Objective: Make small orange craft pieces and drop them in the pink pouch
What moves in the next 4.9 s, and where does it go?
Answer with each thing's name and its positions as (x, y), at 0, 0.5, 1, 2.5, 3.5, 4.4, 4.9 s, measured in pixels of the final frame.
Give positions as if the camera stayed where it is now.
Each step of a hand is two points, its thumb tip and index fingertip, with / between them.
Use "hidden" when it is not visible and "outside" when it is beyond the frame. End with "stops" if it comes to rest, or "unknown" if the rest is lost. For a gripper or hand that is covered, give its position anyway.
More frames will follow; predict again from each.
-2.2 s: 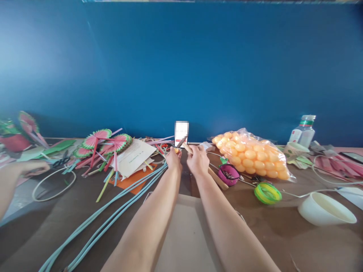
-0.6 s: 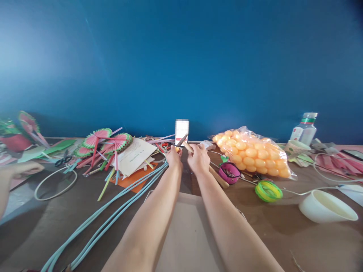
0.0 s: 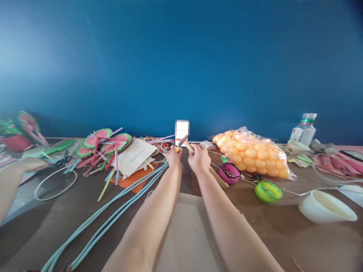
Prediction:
small hammer with wooden handle: (192, 150) (192, 150) (197, 153) hidden hidden hidden (195, 162)
small orange craft piece: (177, 150) (177, 150) (177, 149) (179, 148) (184, 149) (186, 148) (186, 140)
left hand: (172, 145)/(175, 147) (172, 146)/(175, 147) (172, 145)/(175, 147) (174, 144)/(177, 146) (181, 144)/(183, 146) (182, 142)/(186, 144) (183, 132)/(184, 137)
right hand: (192, 152)/(190, 145) (192, 152)/(190, 145) (196, 154)/(195, 149) (192, 165)/(190, 164) (190, 150)/(189, 150) (189, 147)/(188, 145) (191, 135)/(190, 135)

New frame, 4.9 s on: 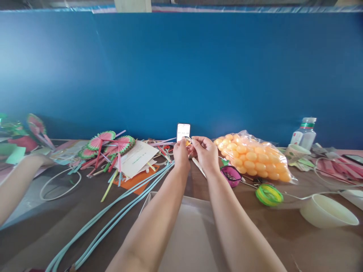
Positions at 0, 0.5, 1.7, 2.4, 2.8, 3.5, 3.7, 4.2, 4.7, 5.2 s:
left hand: (185, 135)/(186, 140) (187, 130)/(187, 134) (184, 134)/(185, 139) (186, 137)/(184, 141) (187, 138)/(185, 141) (183, 141)/(184, 145) (183, 141)/(184, 144) (184, 142)/(184, 144) stops
right hand: (192, 138)/(192, 138) (195, 137)/(195, 137) (188, 142)/(191, 143) (183, 147)/(187, 146) (182, 148)/(187, 146) (186, 147)/(189, 148) stops

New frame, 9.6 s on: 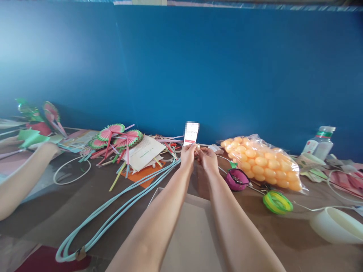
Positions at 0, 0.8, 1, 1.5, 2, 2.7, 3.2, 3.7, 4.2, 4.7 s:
small hammer with wooden handle: hidden hidden hidden (202, 160) (201, 160) (196, 154) stops
small orange craft piece: (197, 148) (195, 149) (196, 149) (189, 152) stops
left hand: (197, 143)/(196, 146) (194, 143)/(195, 145) (196, 143)/(197, 147) (185, 146)/(187, 148) (186, 148)/(188, 149) (183, 149)/(184, 149) stops
right hand: (194, 146)/(200, 149) (194, 146)/(199, 149) (193, 146)/(199, 149) (202, 163)/(204, 160) (201, 162)/(200, 157) (195, 156)/(194, 149) stops

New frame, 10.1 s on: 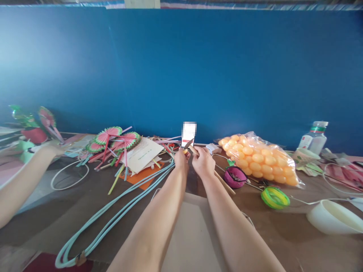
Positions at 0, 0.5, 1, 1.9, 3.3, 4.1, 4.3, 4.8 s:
small hammer with wooden handle: (196, 153) (195, 154) (197, 159) (203, 167) stops
small orange craft piece: (185, 152) (185, 152) (185, 152) (190, 151) (194, 149) stops
left hand: (181, 147)/(183, 149) (180, 148)/(183, 149) (180, 148)/(183, 149) (188, 147)/(190, 147) (193, 144)/(195, 146) stops
right hand: (195, 154)/(193, 147) (195, 155)/(193, 148) (196, 161)/(194, 155) (197, 153)/(195, 150) (195, 147)/(195, 148) stops

